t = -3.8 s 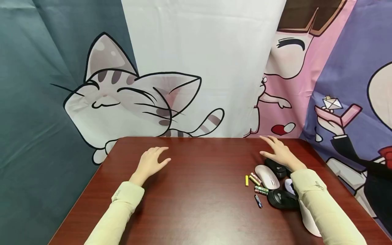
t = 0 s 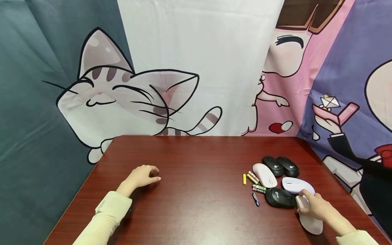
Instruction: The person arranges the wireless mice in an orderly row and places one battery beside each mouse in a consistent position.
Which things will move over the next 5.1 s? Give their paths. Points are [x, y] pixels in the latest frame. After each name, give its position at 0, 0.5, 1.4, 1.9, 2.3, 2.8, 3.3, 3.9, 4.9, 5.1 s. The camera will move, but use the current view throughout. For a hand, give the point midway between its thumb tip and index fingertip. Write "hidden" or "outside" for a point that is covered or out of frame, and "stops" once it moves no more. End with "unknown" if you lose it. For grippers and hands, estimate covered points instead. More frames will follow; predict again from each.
pale pink wireless mouse: [309, 216] [300, 202] [283, 179] [244, 160] [214, 153] [182, 147] [167, 154] [162, 169] [165, 164] [165, 164]
left hand: [158, 177] [155, 178] [149, 184] [147, 186] [144, 189] [145, 187] [147, 187] [148, 188] stops

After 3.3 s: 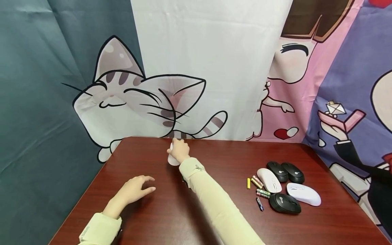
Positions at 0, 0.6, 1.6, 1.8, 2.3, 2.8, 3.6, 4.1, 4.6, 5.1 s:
pale pink wireless mouse: [173, 155] [168, 170] [171, 165] [171, 164] [174, 163] stops
left hand: [153, 186] [155, 187] [155, 188] [156, 188] [160, 184] [164, 178] [169, 167] [175, 158] [178, 159] [179, 162]
right hand: [169, 147] [165, 160] [168, 164] [168, 164] [172, 161] [185, 165] [235, 181] [262, 183] [287, 183] [292, 184]

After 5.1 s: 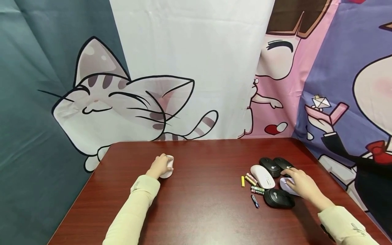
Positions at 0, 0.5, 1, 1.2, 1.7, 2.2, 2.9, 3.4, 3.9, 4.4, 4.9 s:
lavender wireless mouse: [292, 186] [292, 186] [295, 188] [295, 187] [294, 187] [296, 183] [275, 165] [244, 158] [213, 153] [205, 155] [195, 163]
right hand: [284, 179] [284, 180] [287, 190] [288, 191] [288, 189] [288, 181] [267, 158] [237, 151] [208, 146] [200, 150] [191, 156]

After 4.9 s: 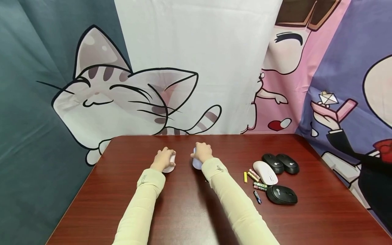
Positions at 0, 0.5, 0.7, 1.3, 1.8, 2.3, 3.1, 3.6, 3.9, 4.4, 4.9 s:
left hand: [174, 161] [174, 161] [174, 161] [174, 161] [174, 160] [174, 161] [175, 160] [176, 160] [184, 158] [194, 159] [204, 157]
right hand: [194, 152] [194, 155] [192, 156] [192, 155] [195, 150] [217, 152] [260, 154] [276, 158] [285, 156] [289, 160] [285, 163]

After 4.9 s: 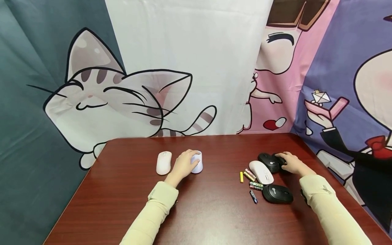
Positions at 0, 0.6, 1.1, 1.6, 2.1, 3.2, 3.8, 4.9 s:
black wireless mouse: [282, 163] [281, 162] [282, 161] [284, 154] [263, 147] [226, 161] [224, 164] [221, 163]
right hand: [280, 162] [279, 163] [281, 163] [278, 152] [258, 146] [219, 158] [217, 162] [213, 159]

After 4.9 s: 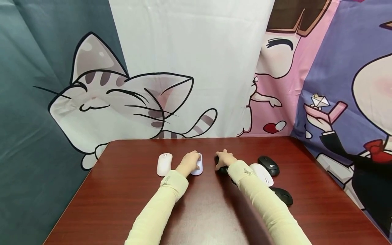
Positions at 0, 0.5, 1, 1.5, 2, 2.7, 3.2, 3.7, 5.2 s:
left hand: [199, 166] [199, 166] [199, 166] [199, 165] [199, 164] [191, 157] [176, 160] [167, 163] [163, 165]

